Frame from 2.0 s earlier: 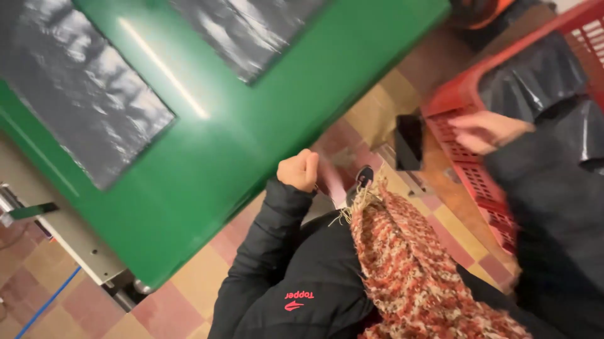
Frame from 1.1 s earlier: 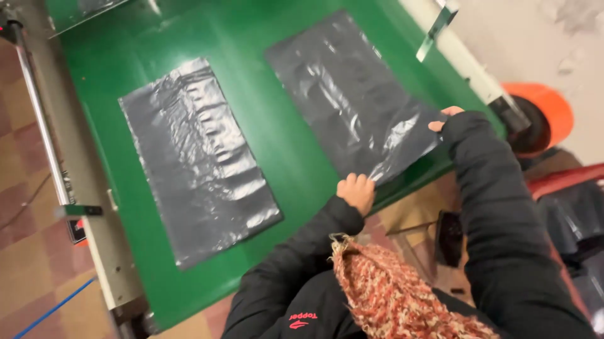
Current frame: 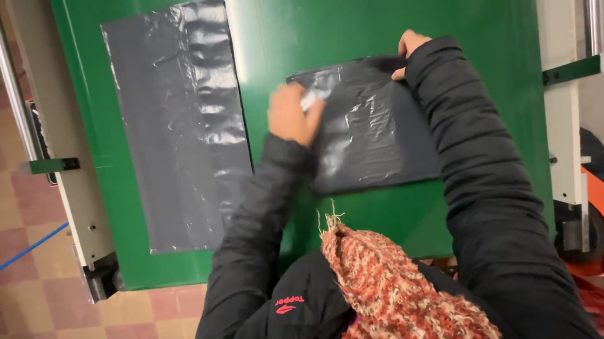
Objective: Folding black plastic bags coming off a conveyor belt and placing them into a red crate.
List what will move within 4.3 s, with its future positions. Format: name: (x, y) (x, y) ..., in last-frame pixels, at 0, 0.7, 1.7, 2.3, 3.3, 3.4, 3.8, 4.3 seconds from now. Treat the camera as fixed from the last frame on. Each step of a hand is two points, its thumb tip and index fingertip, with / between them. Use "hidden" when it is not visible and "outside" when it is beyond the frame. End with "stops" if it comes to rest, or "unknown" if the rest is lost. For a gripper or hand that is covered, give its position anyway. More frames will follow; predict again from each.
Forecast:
black plastic bag: (368, 127) (368, 166) (390, 161) (392, 140) (393, 154) stops
black plastic bag: (179, 127) (179, 127) (179, 127) (179, 127) (236, 167) (243, 160) (251, 145) (232, 164)
left hand: (321, 101)/(305, 90) (321, 183)/(307, 157) (353, 179)/(345, 183) (315, 192)/(301, 176) (189, 228)/(189, 222) (178, 178)/(177, 173) (174, 110)/(166, 107) (152, 160)/(186, 149)
right hand: (394, 74)/(404, 46) (417, 175)/(412, 170) (353, 205)/(347, 190) (403, 184)/(404, 187) (305, 204)/(306, 201) (290, 164)/(290, 158) (247, 93)/(252, 70) (249, 161)/(240, 162)

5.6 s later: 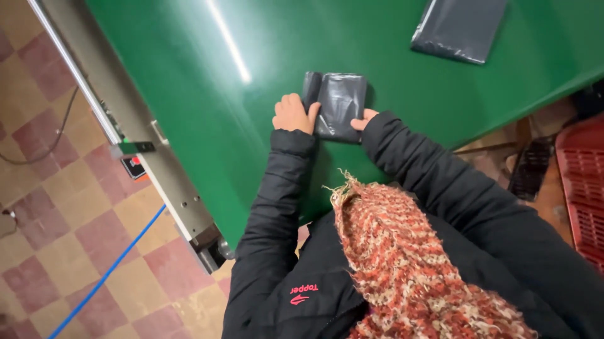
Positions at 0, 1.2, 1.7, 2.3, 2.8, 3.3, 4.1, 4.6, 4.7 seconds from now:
black plastic bag: (460, 26) (461, 7) outside outside (595, 114) hidden hidden hidden hidden
black plastic bag: (337, 106) (447, 1) outside outside outside hidden hidden hidden hidden
left hand: (318, 105)/(299, 104) (451, 1)/(429, 0) outside (467, 85)/(466, 71) (477, 88)/(480, 75) (498, 118)/(480, 116) (475, 106)/(461, 74) (418, 38)/(411, 35) outside
right hand: (354, 120)/(348, 117) outside outside outside (561, 127)/(549, 121) (592, 124)/(596, 108) (539, 9)/outside outside outside

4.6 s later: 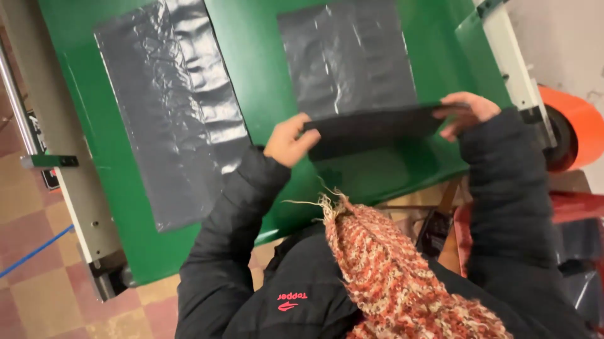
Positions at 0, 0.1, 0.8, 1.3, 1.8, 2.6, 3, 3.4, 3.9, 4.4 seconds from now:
black plastic bag: (359, 85) (356, 79) (350, 52) (348, 79) (344, 81) (367, 116) (369, 103) (384, 99) stops
black plastic bag: (172, 108) (172, 108) (172, 108) (172, 108) (172, 108) (172, 108) (172, 108) (201, 132) (234, 135) (239, 119)
left hand: (315, 134)/(313, 129) (303, 87)/(301, 79) (327, 38)/(318, 32) (268, 71)/(297, 73) (342, 112)/(326, 77) (341, 111)/(333, 111) (300, 153)/(281, 135) (244, 196)/(229, 182) (193, 211)/(193, 205) (151, 87)/(145, 88)
right hand: (455, 109)/(440, 107) (443, 65)/(418, 74) (374, 18)/(380, 2) (398, 95)/(390, 90) (342, 94)/(353, 63) (378, 137)/(376, 132) (367, 132)/(368, 127) (256, 182)/(246, 162) (303, 171)/(301, 164) (231, 56)/(232, 40)

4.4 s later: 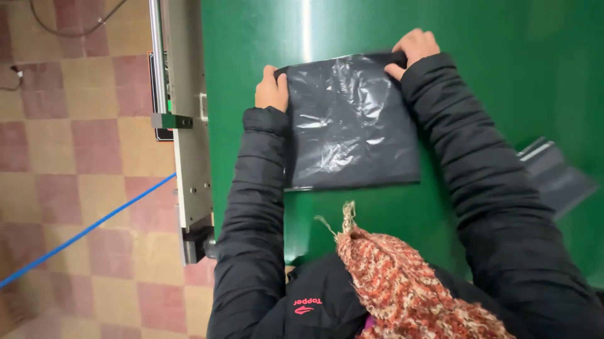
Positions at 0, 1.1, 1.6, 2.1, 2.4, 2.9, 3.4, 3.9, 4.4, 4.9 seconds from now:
black plastic bag: (559, 177) (559, 177) (559, 177) (559, 177) (496, 183) (457, 152) (565, 216) (485, 186) (458, 184) hidden
black plastic bag: (349, 122) (342, 143) (387, 159) (422, 177) (508, 183) (459, 141) (559, 202) (494, 184) (467, 185) hidden
left hand: (283, 73)/(277, 71) (309, 191)/(303, 175) (361, 161)/(358, 175) (420, 188)/(411, 176) (506, 184)/(484, 171) (462, 148)/(440, 139) (601, 257)/outside (515, 223)/(522, 207) (488, 246)/(495, 229) (489, 276)/(472, 276)
right hand: (389, 69)/(399, 52) (394, 164)/(392, 161) (376, 208)/(367, 196) (438, 192)/(455, 187) (544, 195)/(590, 202) (498, 154)/(540, 143) outside (508, 200)/(516, 181) (486, 239)/(489, 233) (531, 250)/(539, 247)

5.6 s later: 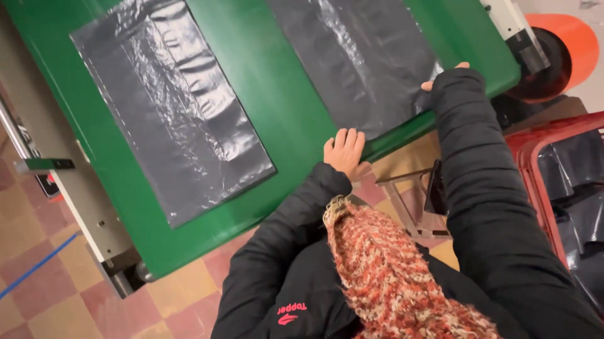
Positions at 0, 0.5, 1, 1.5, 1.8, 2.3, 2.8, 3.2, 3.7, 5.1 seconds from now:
black plastic bag: (357, 52) (356, 42) (339, 64) (338, 54) (346, 67) (365, 67) (351, 83) (369, 83) (380, 87) (359, 80)
black plastic bag: (172, 105) (172, 105) (172, 105) (172, 105) (172, 105) (172, 105) (172, 105) (172, 105) (172, 105) (214, 99)
left hand: (367, 164)/(360, 132) (352, 145)/(350, 140) (271, 51)/(261, 47) (297, 60)/(309, 62) (260, 103)/(295, 92) (323, 98)/(306, 76) (347, 116)/(325, 87) (335, 143)/(330, 141) (349, 94)/(338, 95) (151, 91)/(148, 92)
right hand: (426, 86)/(459, 69) (457, 71)/(460, 51) outside/(372, 18) (348, 23)/(351, 8) (400, 69)/(396, 65) (408, 92)/(403, 87) (347, 102)/(351, 64) (349, 147)/(338, 126) (401, 116)/(400, 121) (229, 48)/(234, 41)

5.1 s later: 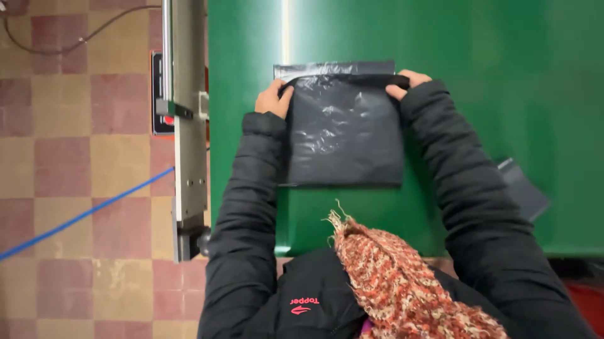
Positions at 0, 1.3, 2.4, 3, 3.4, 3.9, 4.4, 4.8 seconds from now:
black plastic bag: (522, 190) (522, 190) (505, 204) (489, 169) (426, 143) outside outside outside
black plastic bag: (342, 124) (337, 150) (507, 198) (490, 163) (424, 137) outside outside outside
left hand: (293, 92)/(288, 89) (302, 180)/(301, 174) (487, 174)/(474, 162) (475, 150)/(466, 136) (400, 126)/(389, 117) outside (497, 236)/(479, 251) (503, 295)/(489, 285)
right hand: (388, 90)/(395, 86) (350, 179)/(345, 164) (516, 201)/(544, 199) (498, 163)/(518, 157) (446, 146)/(472, 119) outside outside outside

